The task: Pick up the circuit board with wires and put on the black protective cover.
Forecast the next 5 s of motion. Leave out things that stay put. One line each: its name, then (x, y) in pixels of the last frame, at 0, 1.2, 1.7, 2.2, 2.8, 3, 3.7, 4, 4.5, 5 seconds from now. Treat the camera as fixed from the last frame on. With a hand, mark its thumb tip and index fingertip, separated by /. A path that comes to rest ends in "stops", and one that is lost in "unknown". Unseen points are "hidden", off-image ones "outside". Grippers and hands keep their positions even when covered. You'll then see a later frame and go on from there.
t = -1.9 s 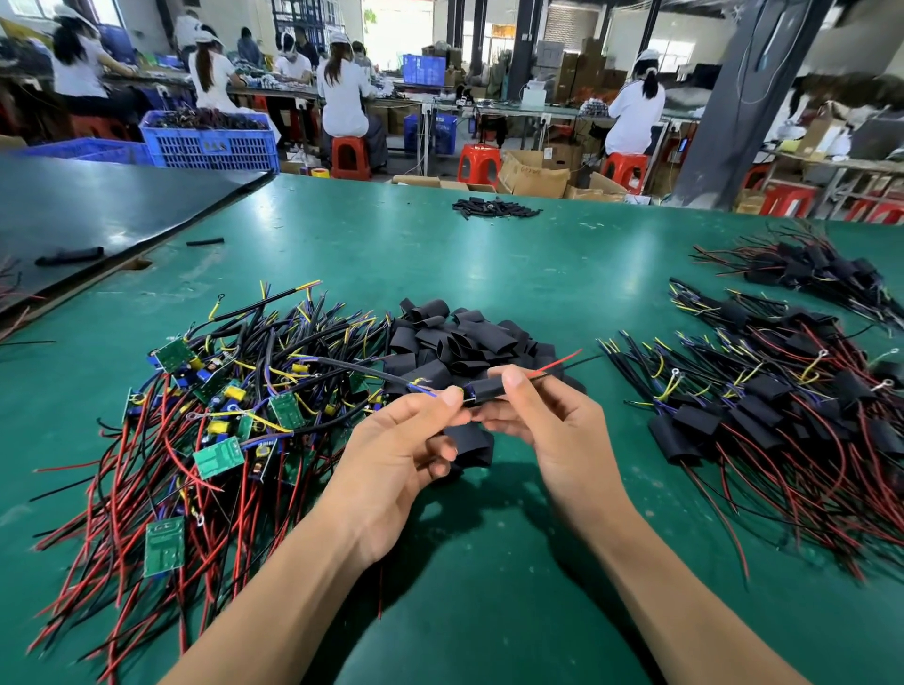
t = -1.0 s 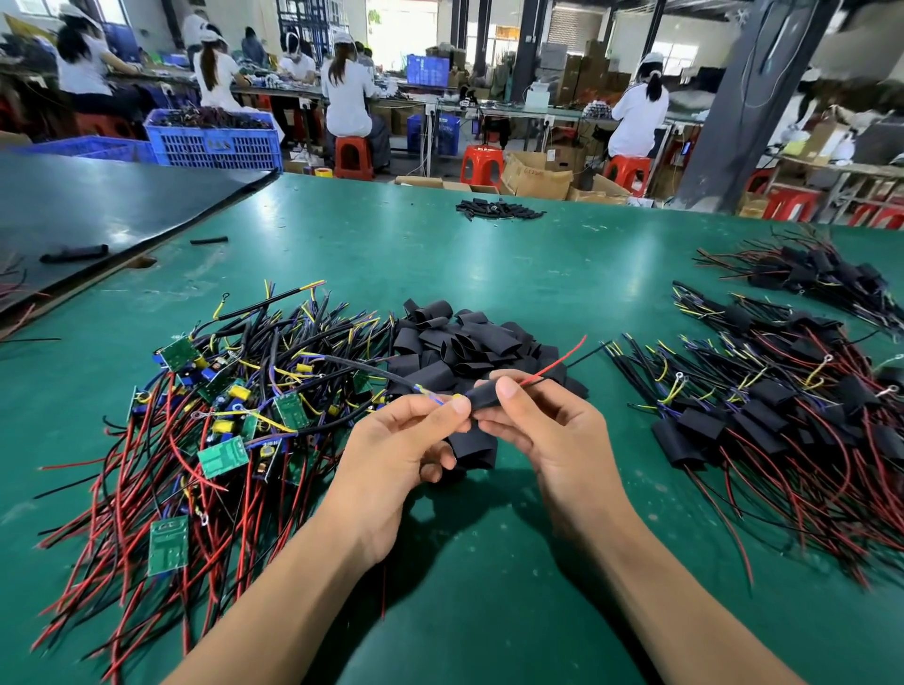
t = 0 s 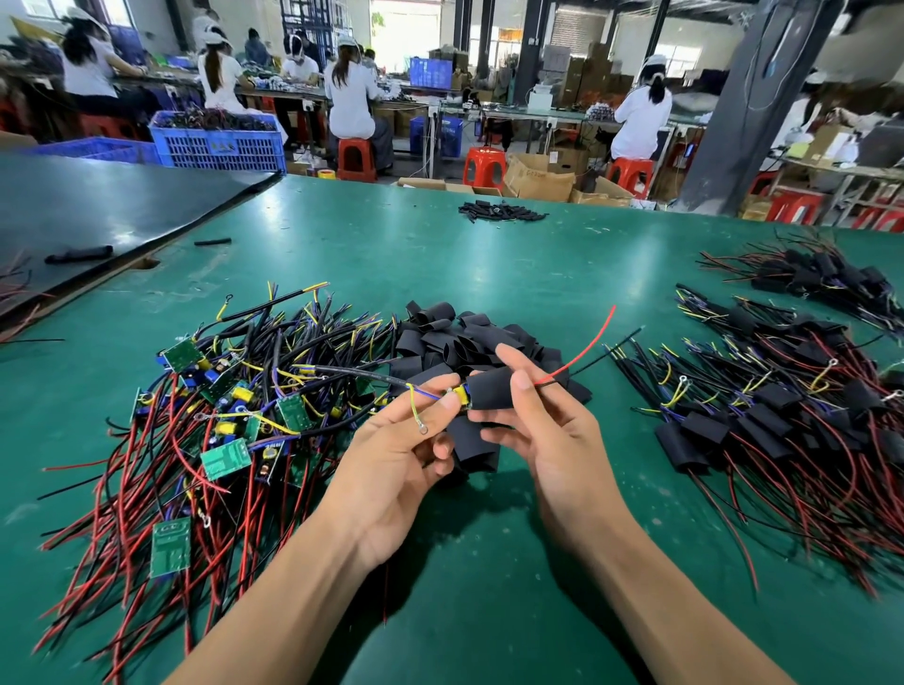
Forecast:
green circuit board with wires: (468, 394) (461, 396) (465, 394) (465, 391) (460, 400) (460, 397) (476, 391) (473, 390) (478, 396) (485, 410)
black protective sleeve: (490, 390) (485, 392) (491, 392) (485, 389) (473, 400) (471, 397) (497, 389) (492, 389) (485, 396) (489, 408)
left hand: (461, 406)/(466, 379) (455, 396)/(451, 396) (455, 394)/(448, 396) (454, 389)/(453, 389) (455, 396)/(451, 398) (452, 394)/(455, 393) (454, 401)/(470, 387) (458, 400)/(471, 392) (459, 404)/(469, 397) (472, 419)/(471, 409)
right hand: (512, 376)/(491, 349) (498, 388)/(483, 361) (510, 387)/(495, 365) (502, 393)/(492, 372) (484, 405)/(479, 383) (483, 406)/(479, 384) (513, 379)/(495, 367) (512, 377)/(488, 372) (506, 386)/(482, 377) (532, 365)/(498, 376)

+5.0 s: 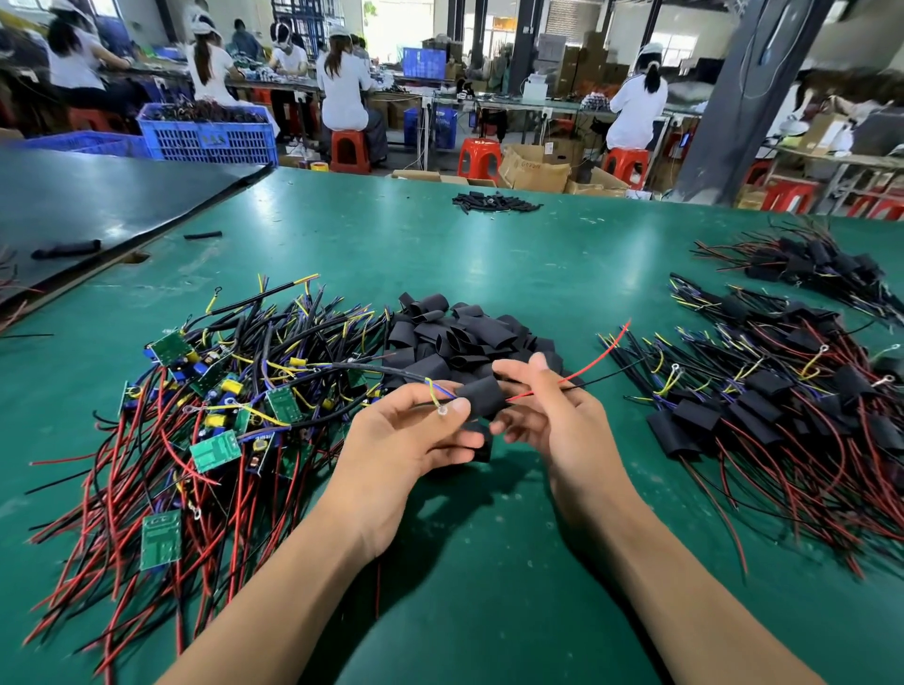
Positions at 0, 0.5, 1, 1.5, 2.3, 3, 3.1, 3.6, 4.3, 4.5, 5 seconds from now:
green circuit board with wires: (476, 398) (471, 403) (495, 394) (513, 364) (653, 421) stops
black protective sleeve: (480, 397) (474, 403) (500, 394) (514, 364) (653, 421) stops
green circuit board with wires: hidden hidden hidden hidden hidden hidden hidden (371, 407) (374, 404) (372, 398) (446, 389)
left hand: (463, 408)/(462, 398) (456, 408)/(457, 400) (481, 418)/(471, 372) (456, 390)/(464, 377) (459, 419)/(468, 404) (456, 430)/(465, 418) (442, 425)/(450, 417) (394, 417)/(388, 399) (381, 412)/(380, 396) (371, 404)/(381, 405) (454, 395)/(471, 375)
right hand: (522, 353)/(489, 365) (499, 374)/(491, 394) (494, 388)/(497, 403) (515, 348)/(492, 391) (633, 376)/(590, 377) (567, 393)/(586, 360) (550, 394)/(556, 363) (500, 414)/(486, 410) (499, 416)/(485, 415) (498, 416)/(484, 414) (460, 419)/(454, 393)

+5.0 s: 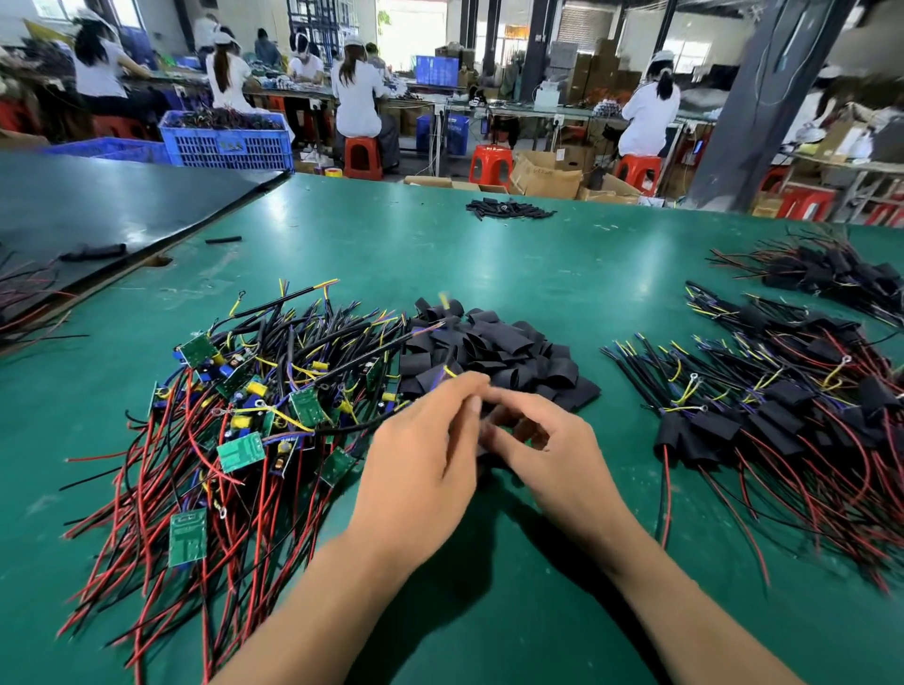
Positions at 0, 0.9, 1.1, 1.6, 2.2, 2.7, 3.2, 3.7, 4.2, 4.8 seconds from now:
green circuit board with wires: (466, 395) (537, 397) (538, 414) (520, 456) (438, 400) (446, 422) (432, 414) (420, 410) (432, 415) (427, 391)
black protective sleeve: (481, 434) (481, 434) (481, 434) (481, 434) (481, 434) (495, 430) (486, 416) (479, 397) (504, 384) (560, 373)
left hand: (474, 401)/(491, 381) (516, 445)/(532, 445) (500, 417)/(517, 444) (525, 451)/(536, 438) (454, 396)/(448, 378) (465, 419)/(456, 408) (471, 409)/(450, 395) (476, 400)/(444, 395) (481, 391)/(462, 398) (452, 382)/(446, 376)
right hand: (478, 425)/(473, 399) (574, 357)/(547, 347) (564, 361)/(530, 351) (526, 370)/(502, 384) (474, 457)/(493, 408) (485, 444)/(498, 415) (496, 416)/(495, 397) (480, 407)/(479, 382) (495, 391)/(483, 394) (567, 364)/(552, 385)

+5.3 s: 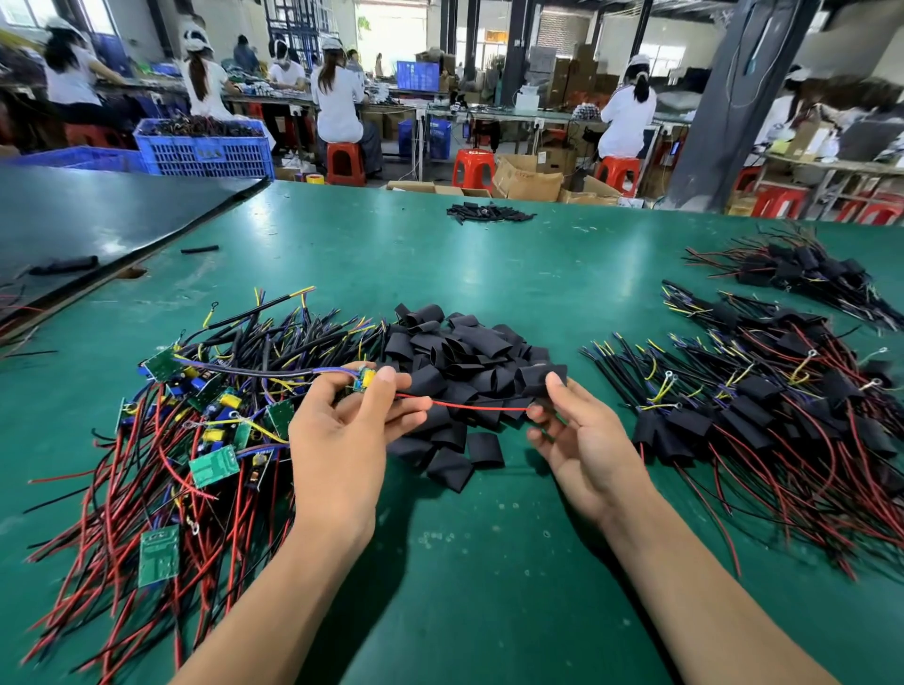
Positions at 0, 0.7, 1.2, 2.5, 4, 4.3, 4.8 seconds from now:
green circuit board with wires: (367, 381) (353, 377) (352, 377) (353, 378) (389, 382) (444, 400) (450, 401)
black protective sleeve: (542, 380) (532, 388) (528, 396) (537, 383) (506, 397) (494, 395) (492, 398)
left hand: (383, 370)/(376, 381) (368, 362)/(361, 371) (364, 361)/(354, 361) (365, 361)/(354, 362) (389, 371)/(404, 384) (428, 387)/(454, 408) (445, 398)/(456, 403)
right hand: (543, 379)/(540, 377) (531, 387)/(518, 372) (529, 388)/(513, 376) (541, 381)/(529, 363) (508, 390)/(505, 381) (498, 391)/(493, 392) (492, 392)/(484, 375)

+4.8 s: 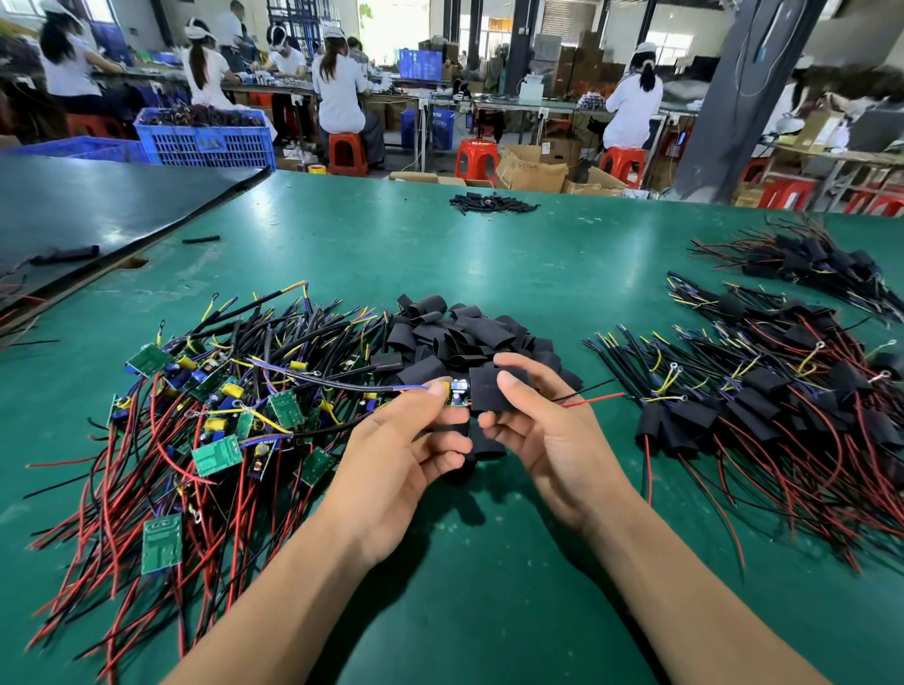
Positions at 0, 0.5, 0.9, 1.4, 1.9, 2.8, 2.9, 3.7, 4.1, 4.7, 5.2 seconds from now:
green circuit board with wires: (453, 391) (445, 384) (439, 383) (436, 388) (430, 385) (438, 376) (438, 374) (444, 382) stops
black protective sleeve: (496, 388) (490, 382) (483, 382) (481, 387) (475, 397) (484, 385) stops
left hand: (449, 387)/(460, 393) (437, 379)/(453, 390) (432, 373)/(454, 397) (432, 375)/(447, 398) (423, 368)/(444, 405) (436, 378)/(452, 382) (436, 378)/(454, 384) (442, 384)/(467, 390) (440, 396)/(459, 405) (439, 396)/(455, 415) (436, 383)/(468, 398)
right hand: (496, 382)/(488, 365) (490, 398)/(482, 366) (484, 384)/(479, 377) (480, 388)/(478, 387) (468, 400)/(472, 396) (489, 385)/(469, 387) (479, 392)/(471, 388) (483, 386)/(478, 375) (481, 385)/(477, 375) (492, 380)/(471, 390) (474, 391)/(472, 363)

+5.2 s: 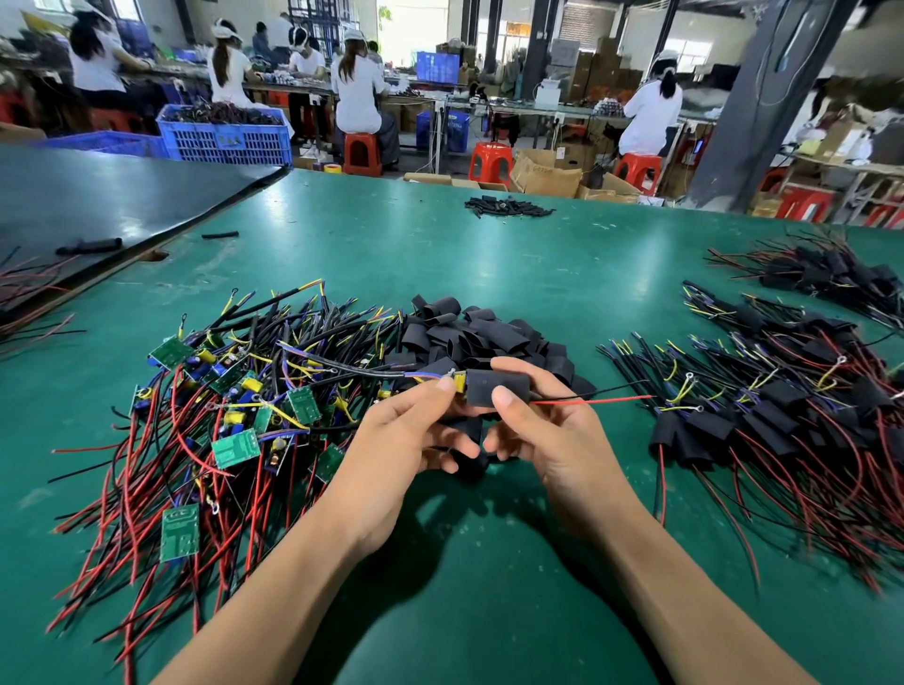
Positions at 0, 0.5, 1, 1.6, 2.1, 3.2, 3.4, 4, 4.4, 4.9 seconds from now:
green circuit board with wires: (465, 384) (462, 384) (475, 391) (485, 391) (487, 397) (486, 401) (481, 404) (479, 397) (470, 417) (535, 370)
black protective sleeve: (497, 388) (492, 384) (485, 390) (492, 390) (492, 395) (490, 400) (484, 403) (482, 397) (471, 417) (536, 370)
left hand: (452, 384)/(483, 400) (453, 391)/(460, 401) (448, 389)/(473, 411) (456, 394)/(461, 409) (456, 403)/(456, 398) (459, 405)/(467, 388) (454, 408)/(466, 393) (454, 392)/(462, 393) (458, 411)/(461, 401) (449, 381)/(470, 396)
right hand: (490, 393)/(488, 365) (520, 374)/(495, 357) (511, 377)/(487, 359) (519, 380)/(511, 371) (520, 381)/(507, 375) (511, 385)/(501, 379) (508, 388)/(499, 383) (519, 374)/(498, 384) (479, 410)/(472, 431) (544, 354)/(505, 391)

